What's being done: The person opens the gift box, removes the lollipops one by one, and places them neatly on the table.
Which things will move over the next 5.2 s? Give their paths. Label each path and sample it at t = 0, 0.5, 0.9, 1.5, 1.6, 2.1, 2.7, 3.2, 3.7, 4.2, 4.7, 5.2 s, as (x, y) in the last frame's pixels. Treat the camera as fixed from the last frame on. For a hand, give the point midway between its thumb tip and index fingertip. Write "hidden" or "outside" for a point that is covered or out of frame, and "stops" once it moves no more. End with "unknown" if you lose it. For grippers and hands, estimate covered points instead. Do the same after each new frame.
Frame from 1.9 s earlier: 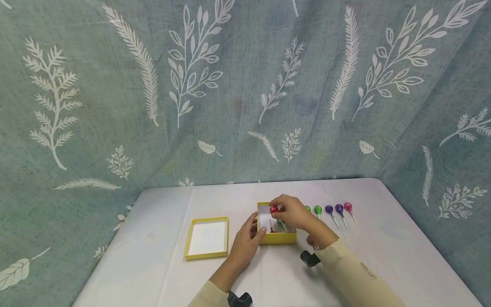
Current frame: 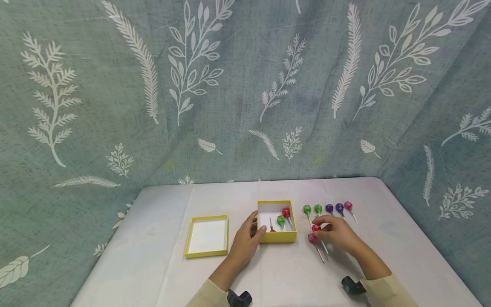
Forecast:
red lollipop: (318, 231) (324, 235) (325, 235) (323, 238) (323, 238) (324, 239) stops
red lollipop: (272, 229) (272, 229) (272, 229) (272, 229) (272, 229) (272, 229) (272, 229) (272, 229) (272, 229) (272, 229) (265, 223) (264, 222)
right hand: (304, 228) (309, 232) (311, 234) (312, 236) (312, 237) (315, 239) (319, 236) (304, 223) (285, 214) (263, 218) (251, 228) (254, 230)

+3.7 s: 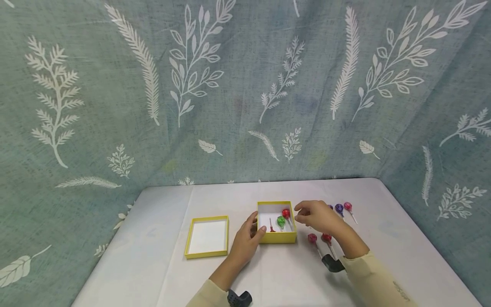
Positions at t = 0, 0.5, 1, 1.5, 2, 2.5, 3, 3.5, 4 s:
red lollipop: (272, 229) (272, 229) (265, 224) (264, 223) (267, 214) (282, 208) (311, 210) (318, 212) (322, 215)
right hand: (285, 214) (262, 219) (251, 228) (254, 230) (259, 218) (273, 207) (298, 207) (304, 208) (308, 213)

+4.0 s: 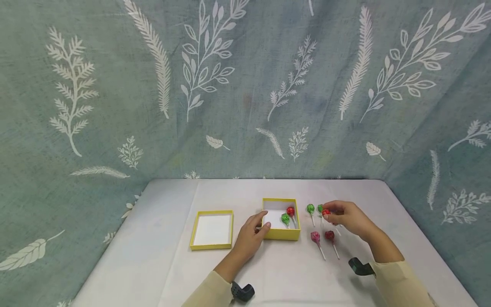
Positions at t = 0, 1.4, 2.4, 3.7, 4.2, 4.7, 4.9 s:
red lollipop: (327, 214) (341, 233) stops
green lollipop: (285, 220) (285, 220) (285, 220) (285, 220) (279, 216) (274, 220) (273, 220)
right hand: (313, 211) (327, 230) (325, 226) (269, 209) (262, 215) stops

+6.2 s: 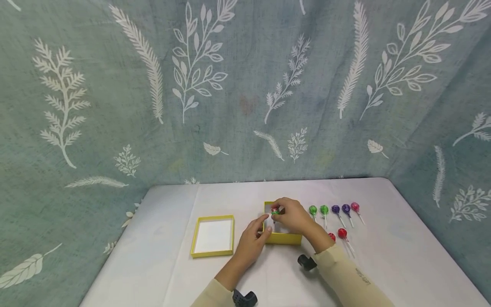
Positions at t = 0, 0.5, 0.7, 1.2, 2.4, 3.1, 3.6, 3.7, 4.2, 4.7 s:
green lollipop: (276, 213) (291, 204) (296, 205) (310, 209) (350, 224) (355, 235) stops
right hand: (262, 212) (276, 201) (281, 200) (295, 204) (335, 221) (340, 233) stops

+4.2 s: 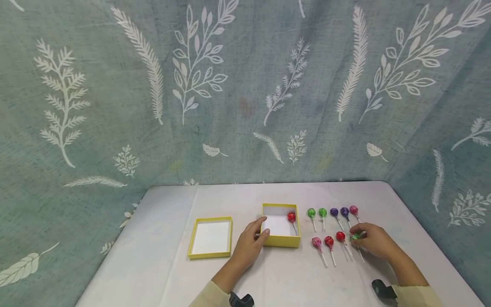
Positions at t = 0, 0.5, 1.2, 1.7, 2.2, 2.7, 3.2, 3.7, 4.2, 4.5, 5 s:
red lollipop: (292, 219) (292, 219) (292, 219) (292, 219) (292, 219) hidden hidden hidden (269, 224) (269, 220) (271, 217)
right hand: (341, 238) (340, 238) (339, 231) (308, 212) (274, 210) (261, 217) (261, 220) (261, 221) (258, 228) (257, 223) (259, 219)

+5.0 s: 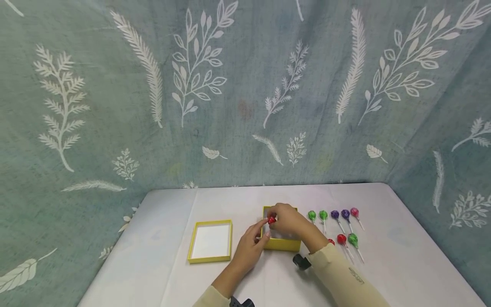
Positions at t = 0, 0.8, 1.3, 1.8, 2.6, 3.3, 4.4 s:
red lollipop: (272, 220) (284, 217) (299, 218) (325, 220) (363, 221) (367, 235) (367, 239)
right hand: (259, 222) (270, 218) (285, 218) (311, 221) (348, 221) (353, 234) (352, 237)

